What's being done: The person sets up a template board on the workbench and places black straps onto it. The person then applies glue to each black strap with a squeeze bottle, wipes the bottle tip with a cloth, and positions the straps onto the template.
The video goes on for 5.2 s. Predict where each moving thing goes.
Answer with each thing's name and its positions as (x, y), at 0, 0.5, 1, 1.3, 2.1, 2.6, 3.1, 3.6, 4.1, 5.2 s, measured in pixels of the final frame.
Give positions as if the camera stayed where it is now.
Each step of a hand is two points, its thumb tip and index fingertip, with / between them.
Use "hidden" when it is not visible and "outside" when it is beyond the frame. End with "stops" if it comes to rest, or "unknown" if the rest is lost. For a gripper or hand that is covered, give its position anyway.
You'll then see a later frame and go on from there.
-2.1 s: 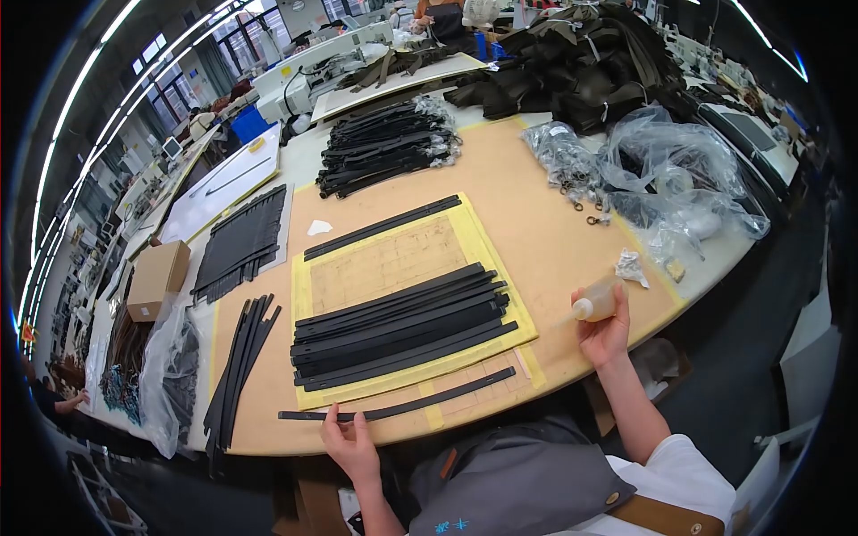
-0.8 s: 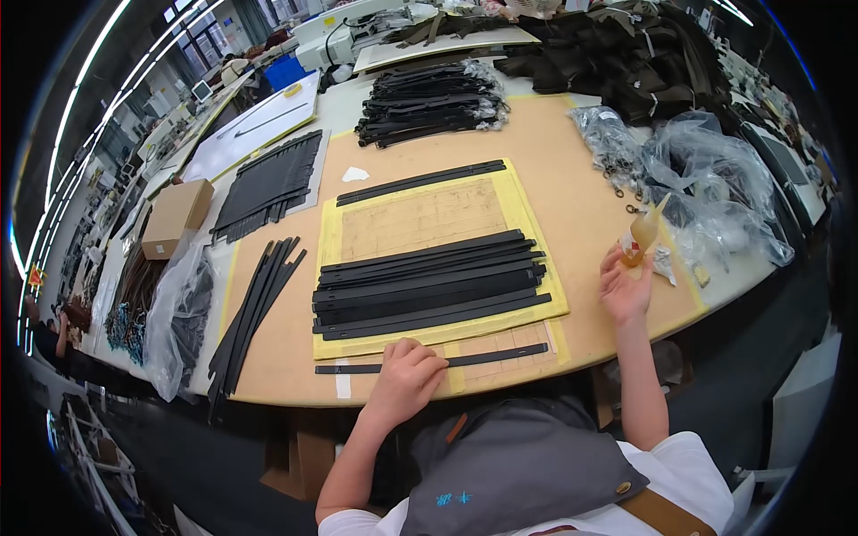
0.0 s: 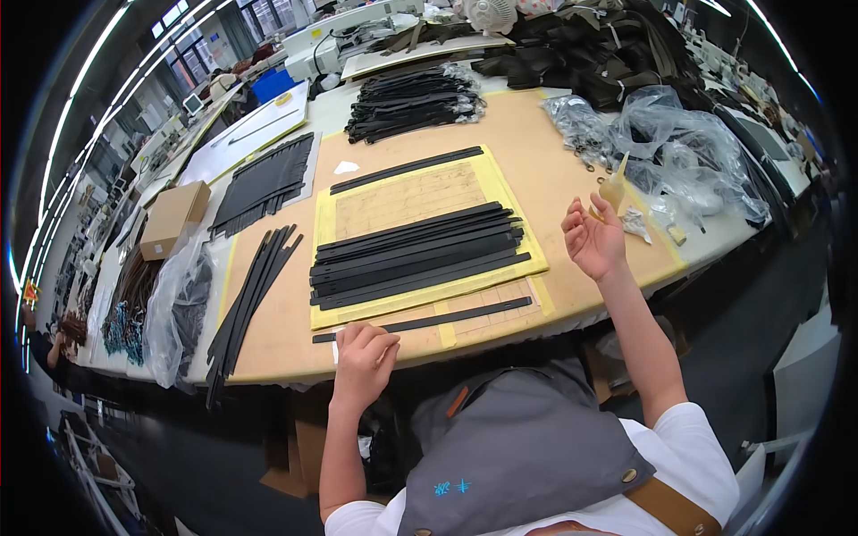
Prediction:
left hand: (396, 347)/(395, 342) (359, 364)/(356, 359) (213, 404)/(207, 400) (189, 441)/(172, 426) outside outside outside (426, 363)/(411, 362) (509, 302)/(522, 282) (390, 129)/(393, 116)
right hand: (595, 196)/(580, 199) (564, 188)/(553, 189) (660, 350)/(646, 334) (652, 519)/(638, 517) (765, 473)/(742, 474) (760, 444)/(732, 448) (776, 394)/(758, 407) (703, 188)/(692, 167) (485, 55)/(476, 67) (477, 76)/(476, 81)

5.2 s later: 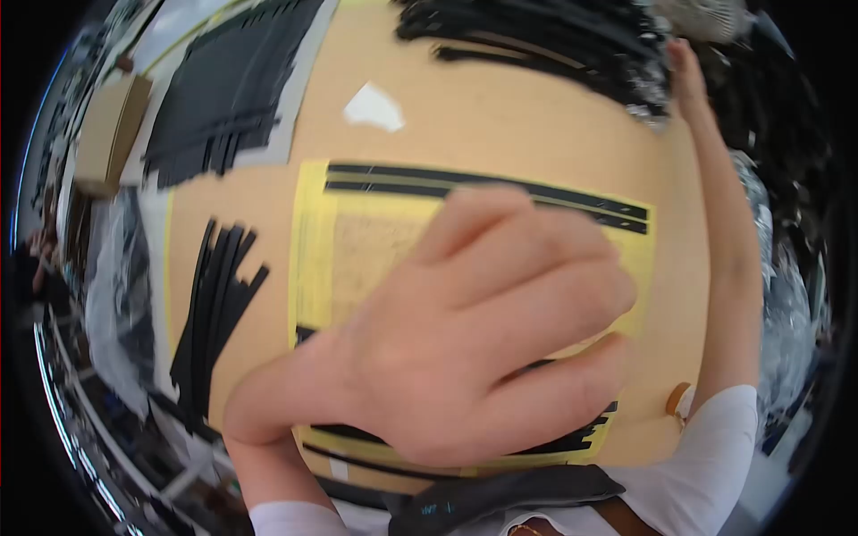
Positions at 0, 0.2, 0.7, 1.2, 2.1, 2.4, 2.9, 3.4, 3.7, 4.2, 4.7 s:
squeeze bottle of amber glue: (682, 401) (682, 401) (682, 401) (682, 401) (682, 401) (682, 401) (695, 398) (707, 370) (684, 461) (646, 529) (641, 518)
black strap with a slot: (422, 476) (422, 476) (422, 476) (422, 476) (422, 476) (422, 476) (422, 476) (448, 470) (444, 461) (451, 471) (455, 477)
left hand: (580, 374)/(627, 358) (359, 419)/(374, 417) unknown

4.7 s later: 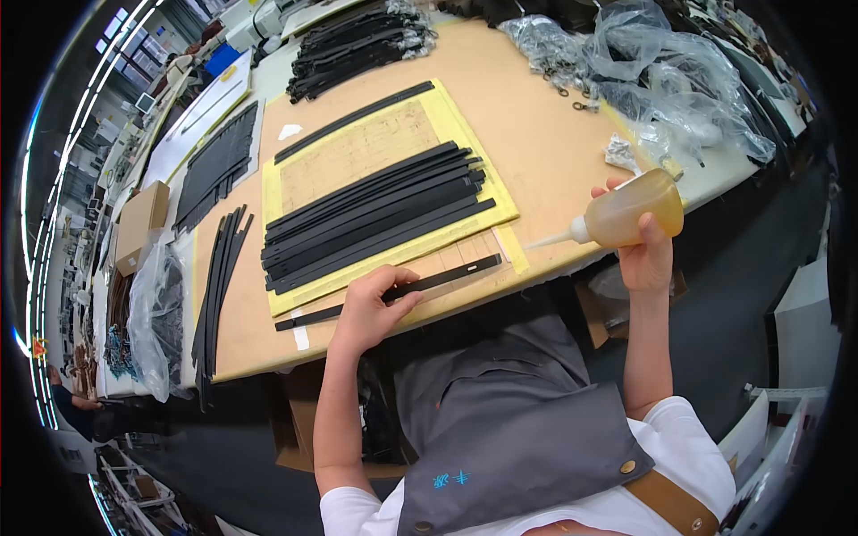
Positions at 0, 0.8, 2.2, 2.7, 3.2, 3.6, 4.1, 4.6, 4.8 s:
squeeze bottle of amber glue: (630, 212) (583, 197) (531, 213) stops
right hand: (646, 215)/(626, 178) (578, 191)/(568, 166) (514, 195)/(509, 189) stops

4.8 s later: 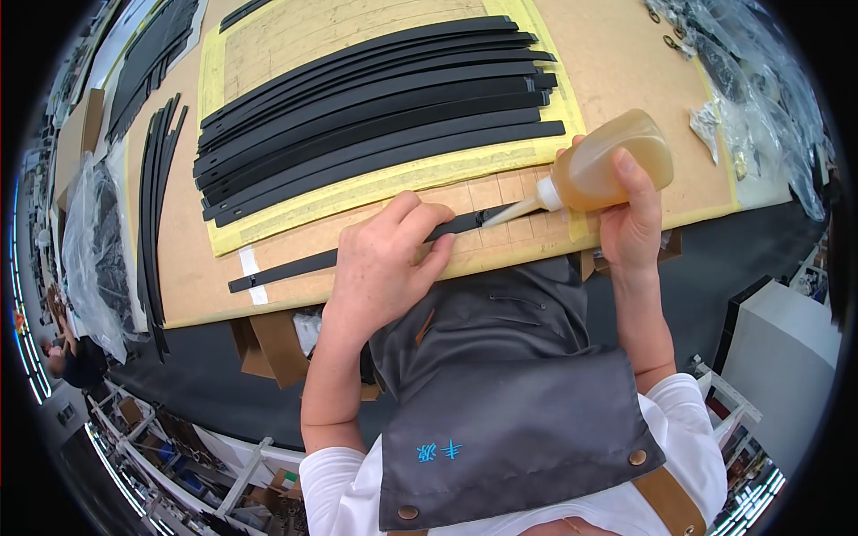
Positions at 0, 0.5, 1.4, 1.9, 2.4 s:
squeeze bottle of amber glue: (610, 163) (690, 184) (685, 185) (680, 188) (701, 164)
black strap with a slot: (395, 239) (411, 233) (417, 238) (420, 238) (322, 5)
left hand: (442, 239)/(443, 220) (443, 236)/(440, 215) (443, 241)/(442, 221) (444, 242)/(443, 222) (358, 10)/outside
right hand: (625, 152)/(599, 130) (721, 181)/(681, 147) (712, 180)/(680, 153) (710, 183)/(675, 155) (734, 172)/(706, 136)

